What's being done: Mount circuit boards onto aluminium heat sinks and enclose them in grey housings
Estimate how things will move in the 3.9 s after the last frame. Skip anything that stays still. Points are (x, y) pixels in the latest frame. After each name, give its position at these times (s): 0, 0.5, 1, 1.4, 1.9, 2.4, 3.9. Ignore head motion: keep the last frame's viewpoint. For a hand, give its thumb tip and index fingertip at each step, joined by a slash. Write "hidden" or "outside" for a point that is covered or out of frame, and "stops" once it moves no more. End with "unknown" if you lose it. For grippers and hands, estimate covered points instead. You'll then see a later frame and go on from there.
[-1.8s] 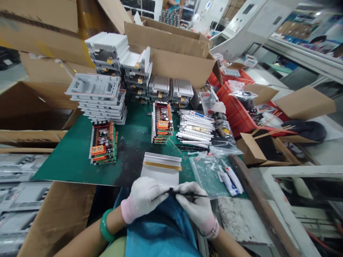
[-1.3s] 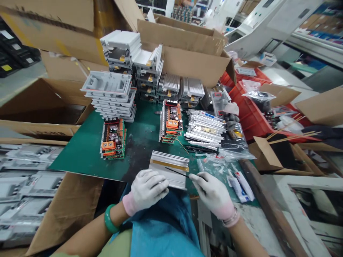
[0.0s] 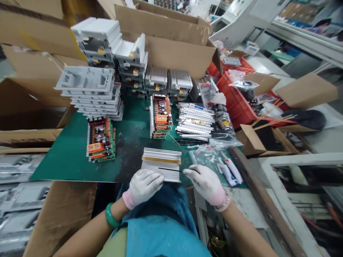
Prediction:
thin black strip: (173, 170) (195, 179) (172, 175) (171, 175) (160, 176) (160, 176) hidden
orange and green circuit board: (99, 137) (99, 137) (99, 137) (99, 137) (99, 137) (97, 138) (162, 168)
silver metal clip strip: hidden hidden hidden hidden hidden (195, 132) (191, 165)
left hand: (161, 181)/(164, 179) (162, 180)/(165, 179) (162, 184)/(165, 179) (161, 180)/(164, 179) (137, 167)/(136, 158) (95, 156)/(98, 144) (140, 173)/(150, 168)
right hand: (191, 174)/(182, 173) (211, 185)/(203, 183) (184, 177)/(177, 178) (180, 175)/(180, 173) (195, 136)/(193, 135) (197, 132)/(197, 131) (193, 169)/(189, 162)

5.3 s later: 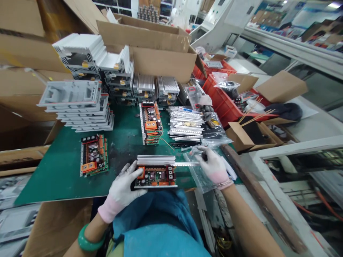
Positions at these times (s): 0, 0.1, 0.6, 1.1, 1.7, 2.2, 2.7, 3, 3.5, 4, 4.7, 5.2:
orange and green circuit board: (155, 176) (155, 176) (155, 175) (155, 175) (155, 175) (156, 174) (157, 175) (156, 175) (156, 176) (154, 176) (150, 181) (150, 181)
thin wooden stick: (167, 143) (167, 143) (167, 143) (164, 140) (163, 142) (181, 161) (177, 164) (176, 164) (177, 164) (180, 157) (189, 161) (189, 161)
grey plastic housing: (71, 94) (71, 94) (71, 94) (71, 94) (71, 94) (71, 94) (71, 94) (71, 94) (71, 94) (71, 94) (72, 92) (157, 198)
left hand: (143, 188)/(141, 170) (142, 188)/(141, 170) (142, 186)/(141, 169) (142, 186)/(140, 169) (141, 185)/(141, 169) (143, 185)/(141, 169) (143, 185)/(141, 168) (142, 186)/(141, 169) (141, 186)/(141, 169) (144, 191)/(141, 170) (61, 106)/(64, 101) (141, 204)/(148, 174)
right hand: (195, 155)/(195, 150) (199, 157)/(198, 150) (176, 152)/(171, 150) (163, 139)/(166, 139) (161, 140)/(164, 139) (183, 164)/(179, 163) (180, 165)/(177, 166) (178, 164)/(175, 163) (178, 162)/(177, 164) (181, 156)/(179, 156) (187, 163)/(185, 156) (178, 186)/(173, 176)

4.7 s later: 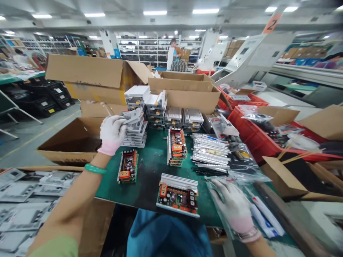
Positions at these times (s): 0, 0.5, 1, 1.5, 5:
grey plastic housing: (131, 118) (181, 213) (181, 194) (178, 199) hidden
left hand: (127, 126)/(127, 123) (169, 208)/(174, 187) (168, 206)/(168, 178) (166, 210)/(169, 186) unknown
right hand: (212, 189)/(211, 182) (203, 207)/(198, 197) (196, 190)/(196, 185) (189, 214)/(183, 204) outside

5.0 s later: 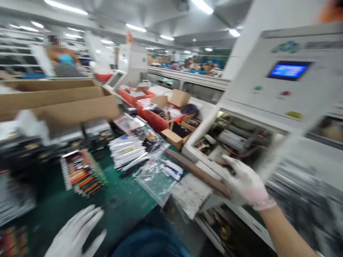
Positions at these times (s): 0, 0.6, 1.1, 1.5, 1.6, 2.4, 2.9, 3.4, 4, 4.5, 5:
finned aluminium heat sink with amber tape: hidden outside outside outside outside outside (108, 237) (108, 229) (104, 229) (103, 228) (105, 223)
thin black strip: hidden hidden hidden hidden hidden (126, 180) (104, 208) (106, 234) (106, 219) (101, 221) (136, 209)
right hand: (225, 167)/(223, 156) (155, 187)/(146, 178) unknown

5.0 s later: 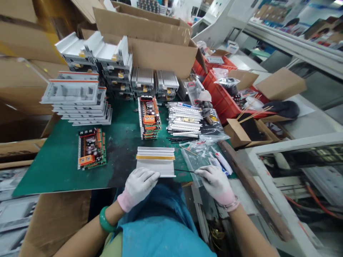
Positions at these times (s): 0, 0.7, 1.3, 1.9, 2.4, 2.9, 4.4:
thin black strip: (185, 171) (165, 171) (166, 171) (155, 173) (155, 173) hidden hidden
orange and green circuit board: (149, 111) (149, 111) (149, 111) (147, 110) (153, 129) (155, 169) (156, 166)
silver metal clip strip: hidden hidden hidden (182, 124) (182, 124) (192, 132) (182, 162)
left hand: (156, 177)/(159, 175) (151, 179)/(156, 176) (157, 177)/(160, 176) (149, 128)/(152, 116) (134, 147)/(141, 144) (132, 166)/(144, 167) (141, 176)/(143, 161)
right hand: (202, 174)/(194, 174) (179, 170)/(171, 171) (173, 171)/(172, 169) (181, 128)/(182, 129) (184, 128)/(184, 129) (189, 129)/(188, 128) (184, 166)/(182, 164)

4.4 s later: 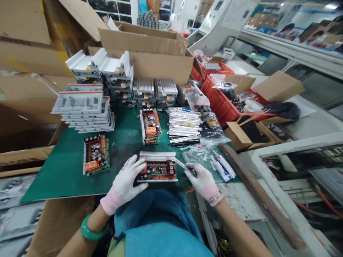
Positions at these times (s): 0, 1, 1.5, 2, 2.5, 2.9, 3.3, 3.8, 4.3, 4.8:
silver metal clip strip: (184, 166) (184, 164) (170, 165) (171, 166) (180, 187) (176, 192) (180, 190) (178, 190) (176, 188) (175, 192)
left hand: (143, 181)/(145, 165) (141, 183)/(147, 166) (146, 184)/(135, 158) (145, 185)/(137, 161) (143, 199)/(135, 178) (144, 195)/(135, 173) (138, 185)/(133, 170) (138, 179)/(137, 175) (141, 178)/(139, 178) (140, 180)/(137, 185)
right hand: (186, 170)/(184, 168) (188, 169)/(187, 165) (168, 169)/(178, 152) (169, 171)/(178, 152) (176, 190)/(176, 181) (174, 192)/(176, 178) (176, 192)/(174, 177) (178, 189)/(174, 177) (179, 187)/(173, 176) (178, 191)/(173, 179)

